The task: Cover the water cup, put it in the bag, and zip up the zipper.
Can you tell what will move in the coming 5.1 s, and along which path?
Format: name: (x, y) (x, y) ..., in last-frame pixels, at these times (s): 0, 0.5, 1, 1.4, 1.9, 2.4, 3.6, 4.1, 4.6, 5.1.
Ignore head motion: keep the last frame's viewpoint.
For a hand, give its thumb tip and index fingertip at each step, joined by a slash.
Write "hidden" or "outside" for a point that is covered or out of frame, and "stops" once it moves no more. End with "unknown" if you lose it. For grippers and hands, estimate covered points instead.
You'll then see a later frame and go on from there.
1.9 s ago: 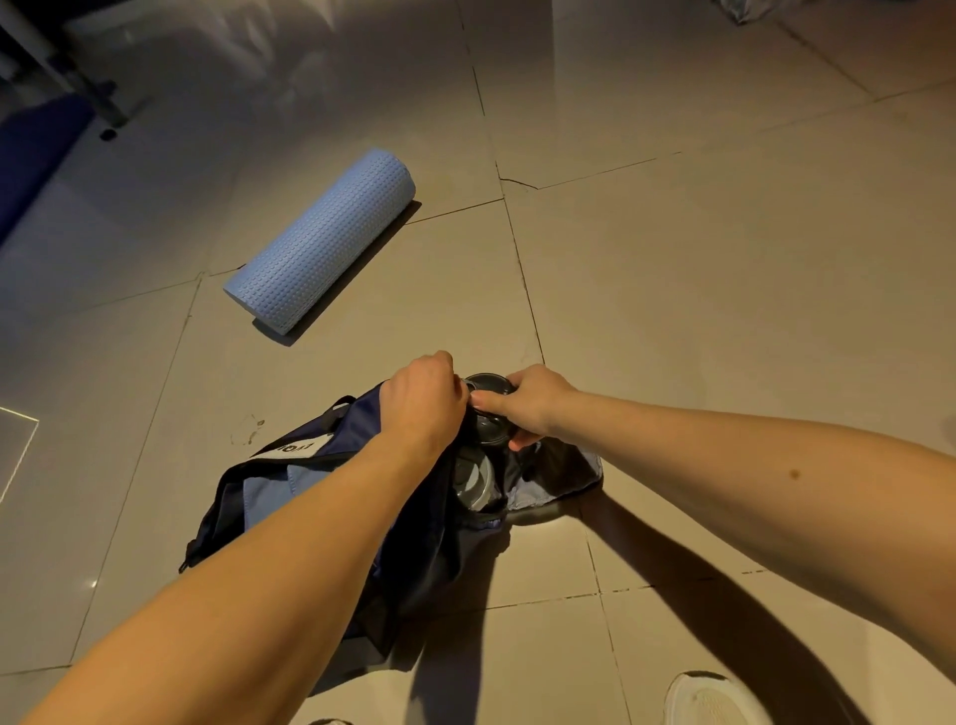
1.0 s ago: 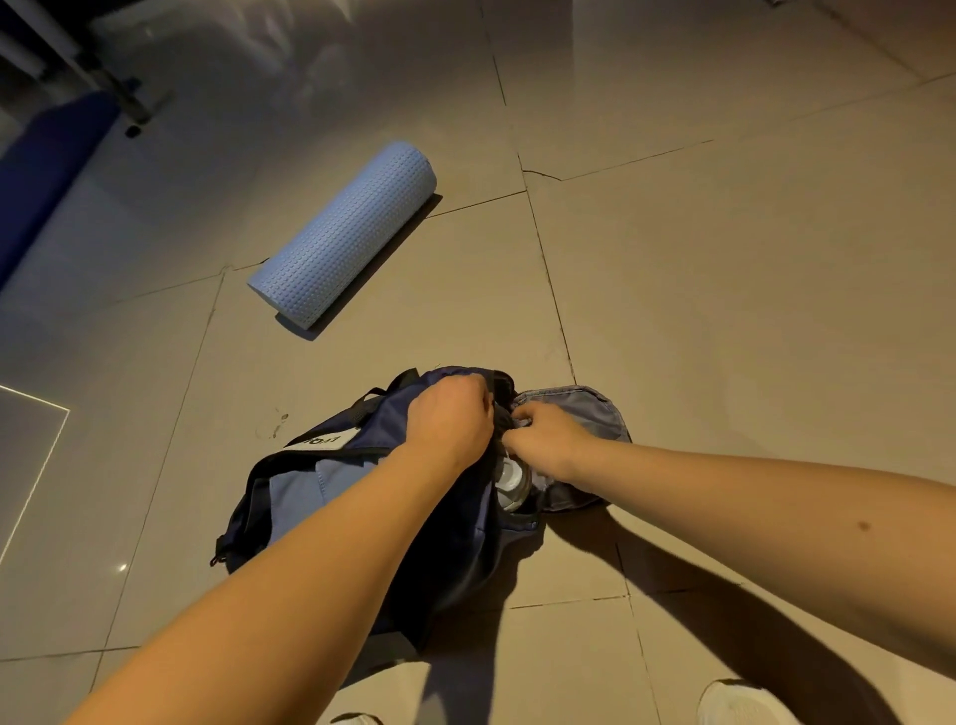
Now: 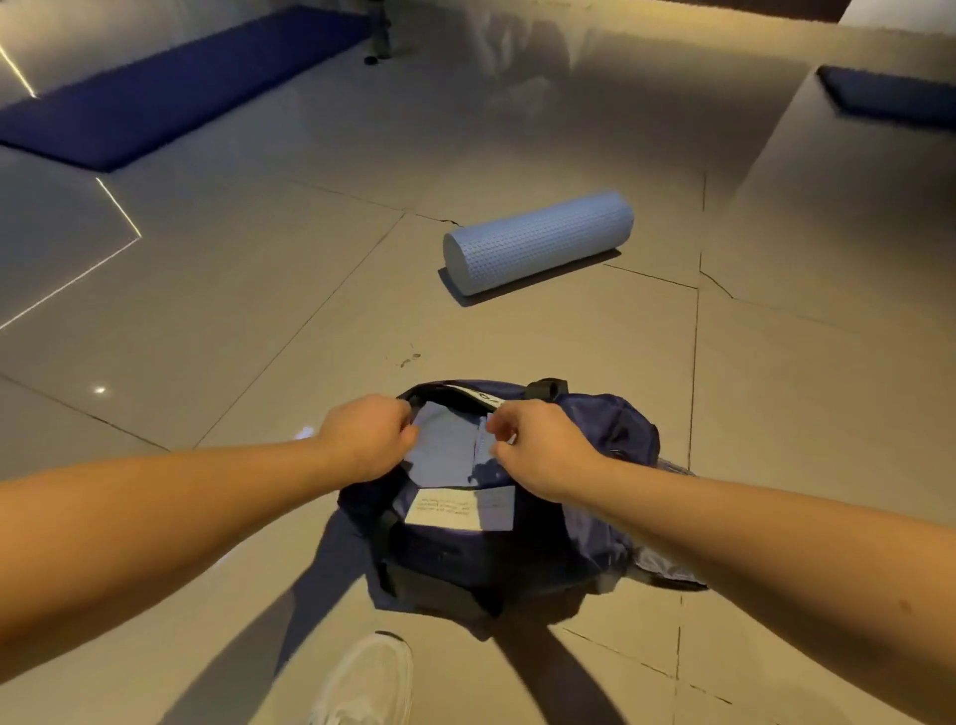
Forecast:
navy duffel bag: (500, 501) (496, 491) (500, 485) (501, 486) (494, 482) (491, 483) (491, 488) (493, 494) (499, 499) (515, 504)
left hand: (411, 424)/(396, 439) (346, 443)/(342, 424) (337, 441)/(344, 439) (327, 444)/(348, 440) (362, 432)/(373, 418) (358, 417)/(358, 418) (413, 431)/(415, 426) (453, 443)/(446, 438) (536, 454)/(527, 445) (530, 450)/(518, 443)
right hand: (496, 439)/(489, 424) (375, 441)/(383, 435) (367, 448)/(365, 432) (372, 441)/(370, 430) (374, 412)/(369, 417) (401, 414)/(405, 417) (479, 432)/(489, 434) (532, 435)/(535, 453) (593, 450)/(598, 470) (652, 459)/(655, 482)

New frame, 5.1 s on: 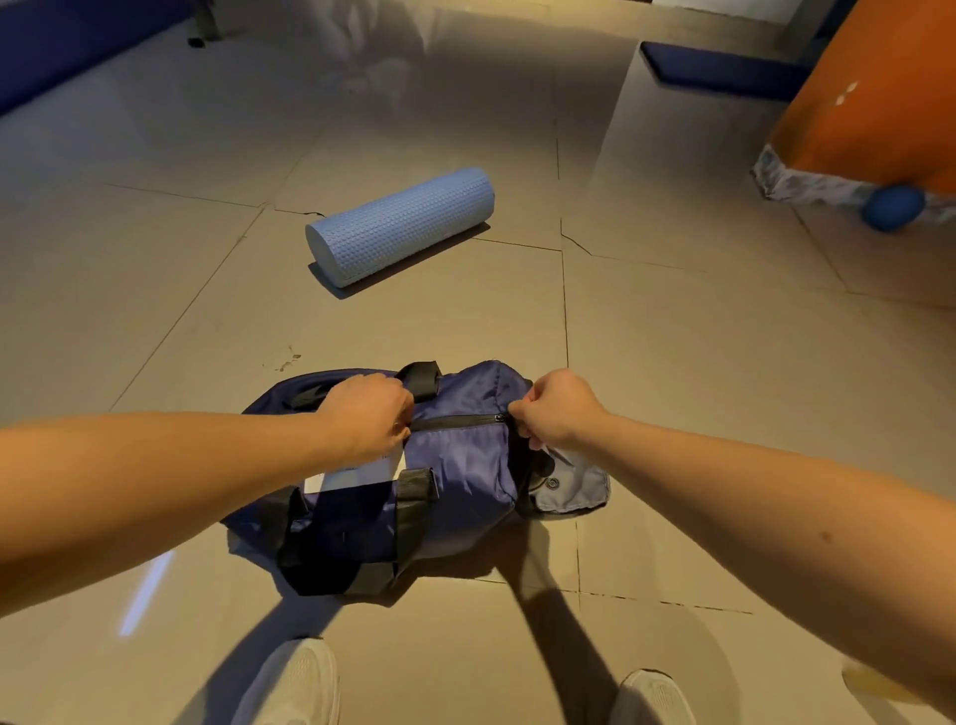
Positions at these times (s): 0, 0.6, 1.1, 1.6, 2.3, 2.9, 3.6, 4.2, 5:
navy duffel bag: (403, 475) (407, 456) (430, 454) (434, 445) (430, 447) (406, 453) (415, 458) (437, 476) (434, 473)
left hand: (411, 422)/(400, 418) (564, 459)/(511, 414) (542, 454)/(512, 434) (556, 404)/(513, 429) (505, 431)/(500, 444) (511, 423)/(499, 433) (517, 426)/(501, 434) (533, 367)/(531, 364) (520, 370)/(532, 379)
right hand: (520, 405)/(526, 426) (572, 475)/(594, 485) (582, 445)/(584, 428) (539, 453)/(537, 418) (555, 425)/(539, 407) (546, 402)/(542, 410) (547, 395)/(542, 402) (541, 419)/(547, 426) (546, 425)/(544, 433)

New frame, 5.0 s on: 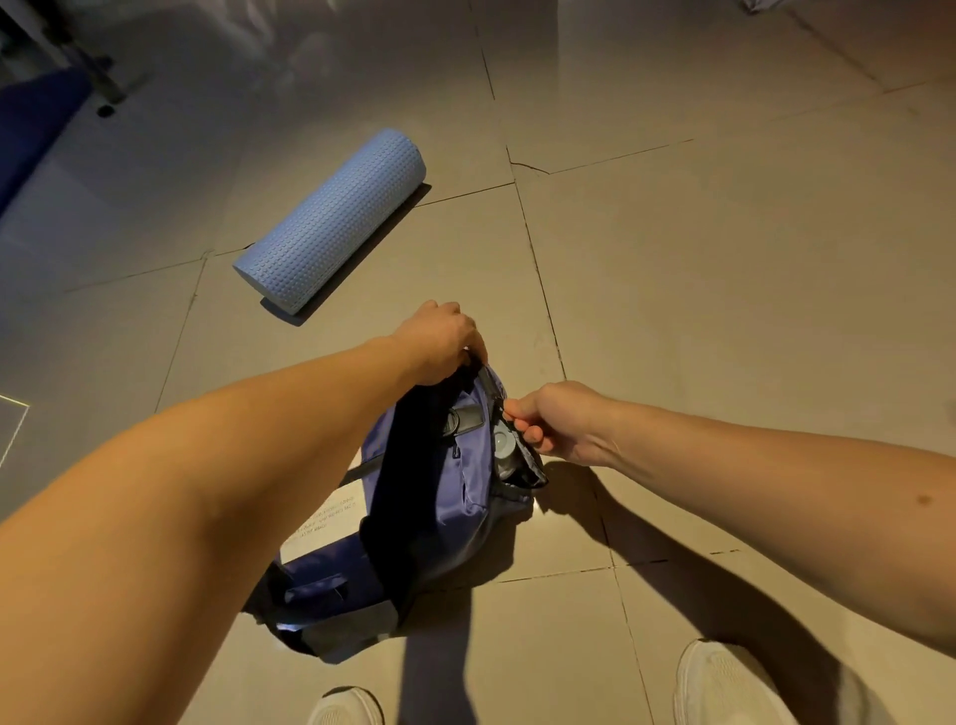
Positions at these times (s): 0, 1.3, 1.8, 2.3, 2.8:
navy duffel bag: (400, 501) (399, 521) (390, 516) (383, 504) (368, 508)
left hand: (470, 352)/(490, 355) (472, 366)/(477, 364) (509, 443)/(522, 428) (478, 430)/(495, 421) (498, 434)/(517, 422)
right hand: (508, 410)/(507, 420) (512, 462)/(516, 475) (522, 476)/(527, 489) (538, 494)/(549, 501) (548, 483)/(551, 487)

